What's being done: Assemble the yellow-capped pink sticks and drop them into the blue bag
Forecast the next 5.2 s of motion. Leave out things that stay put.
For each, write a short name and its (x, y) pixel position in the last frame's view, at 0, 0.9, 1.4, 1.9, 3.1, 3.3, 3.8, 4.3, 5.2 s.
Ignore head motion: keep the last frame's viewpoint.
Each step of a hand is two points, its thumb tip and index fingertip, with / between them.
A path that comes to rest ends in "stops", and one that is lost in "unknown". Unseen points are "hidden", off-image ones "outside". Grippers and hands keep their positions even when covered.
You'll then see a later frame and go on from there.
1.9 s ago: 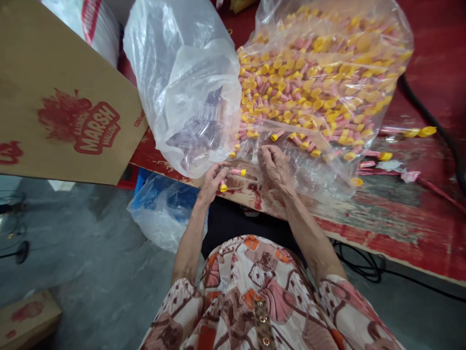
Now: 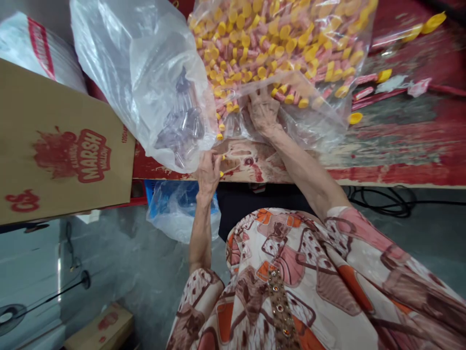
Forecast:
yellow-capped pink stick: (221, 174) (233, 171) hidden hidden hidden hidden hidden hidden hidden
yellow-capped pink stick: hidden (235, 143) (235, 143) (233, 143) (234, 151) (235, 152) hidden hidden (203, 149)
yellow-capped pink stick: hidden hidden hidden hidden hidden hidden (271, 101) (242, 128) (248, 127)
left hand: (224, 154)/(220, 155) (229, 157)/(229, 157) (201, 187)/(201, 194) (194, 152)/(192, 147) (239, 150)/(242, 149) (233, 149)/(233, 151) (233, 152)/(237, 146) (199, 139)/(194, 131) (196, 137)/(194, 139)
right hand: (252, 102)/(251, 96) (228, 144)/(233, 145) (231, 145)/(232, 145) (233, 145)/(230, 146) (276, 107)/(266, 101) (274, 103)/(268, 96) (269, 105)/(267, 100) (241, 133)/(241, 132) (244, 127)/(247, 132)

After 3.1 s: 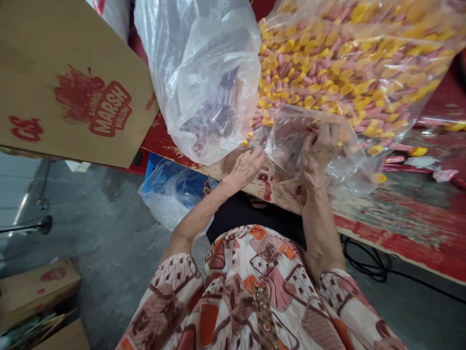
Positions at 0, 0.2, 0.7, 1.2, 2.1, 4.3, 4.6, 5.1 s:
yellow-capped pink stick: (253, 160) (253, 161) hidden hidden (223, 147) hidden hidden hidden
yellow-capped pink stick: hidden hidden (305, 129) (270, 142) (274, 143) hidden hidden hidden
left hand: (257, 161)/(260, 162) (252, 158)/(251, 160) (252, 161)/(258, 158) (223, 136)/(222, 127) (222, 133)/(218, 134) (240, 177)/(250, 160) unknown
right hand: (309, 137)/(302, 127) (308, 132)/(304, 123) (303, 132)/(302, 126) (268, 147)/(267, 146) (271, 143)/(271, 148) unknown

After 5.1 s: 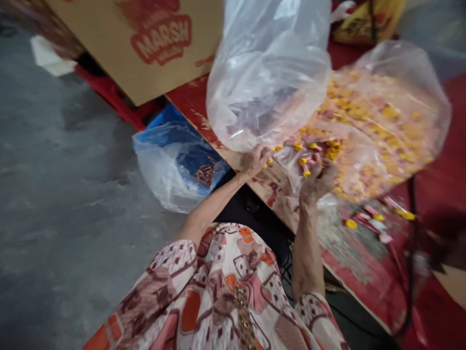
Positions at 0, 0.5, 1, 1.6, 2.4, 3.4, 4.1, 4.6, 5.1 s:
yellow-capped pink stick: hidden (291, 171) (285, 168) (271, 165) (273, 160) (263, 158) hidden hidden hidden
yellow-capped pink stick: hidden hidden hidden hidden hidden (307, 160) (285, 159) (276, 161) (276, 158)
right hand: (316, 162)/(306, 159) (290, 173)/(288, 164) (284, 167)/(287, 166) (268, 163)/(273, 166) (274, 156)/(272, 159) (307, 164)/(303, 163) (285, 162)/(281, 159) (277, 165)/(272, 159) (276, 160)/(277, 154)

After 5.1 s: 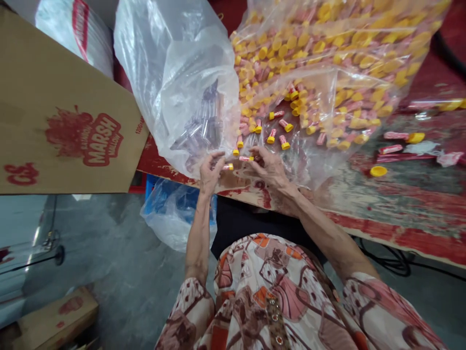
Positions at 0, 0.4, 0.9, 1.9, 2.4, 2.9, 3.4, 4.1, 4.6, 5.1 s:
yellow-capped pink stick: hidden (232, 174) (239, 172) (240, 174) (241, 175) hidden hidden hidden (209, 191) hidden
yellow-capped pink stick: (246, 158) (247, 160) (247, 165) (243, 166) (241, 167) hidden hidden hidden (205, 186) hidden
yellow-capped pink stick: hidden hidden hidden (256, 153) (252, 158) (256, 158) (252, 160) (251, 160) (244, 164) (244, 167)
right hand: (247, 161)/(245, 153) (244, 162)/(246, 153) (250, 170)/(238, 155) (255, 154)/(251, 151) (252, 160)/(246, 156) (254, 161)/(250, 157) (252, 161)/(251, 161) (250, 164)/(252, 159) (241, 168)/(242, 164) (242, 168)/(243, 165)

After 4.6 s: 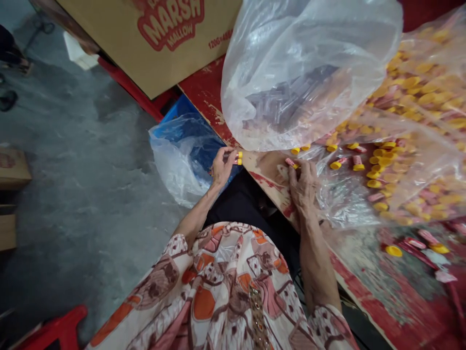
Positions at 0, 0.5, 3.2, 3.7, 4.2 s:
yellow-capped pink stick: hidden hidden hidden (338, 163) (310, 163)
left hand: (235, 148)/(233, 152) (218, 158)/(216, 160) unknown

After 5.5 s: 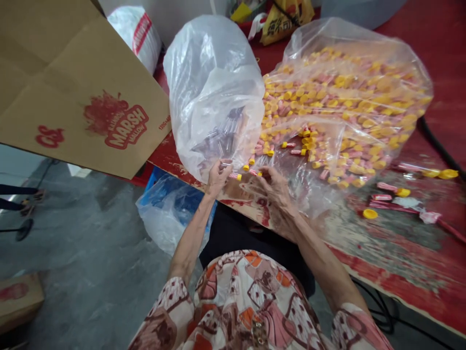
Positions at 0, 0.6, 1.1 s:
yellow-capped pink stick: (236, 176) (248, 193) (248, 195)
left hand: (231, 163)/(230, 162) (255, 181)/(253, 180) (256, 182)/(257, 180)
right hand: (255, 174)/(255, 172) (279, 168)/(274, 164) (282, 167)/(276, 164)

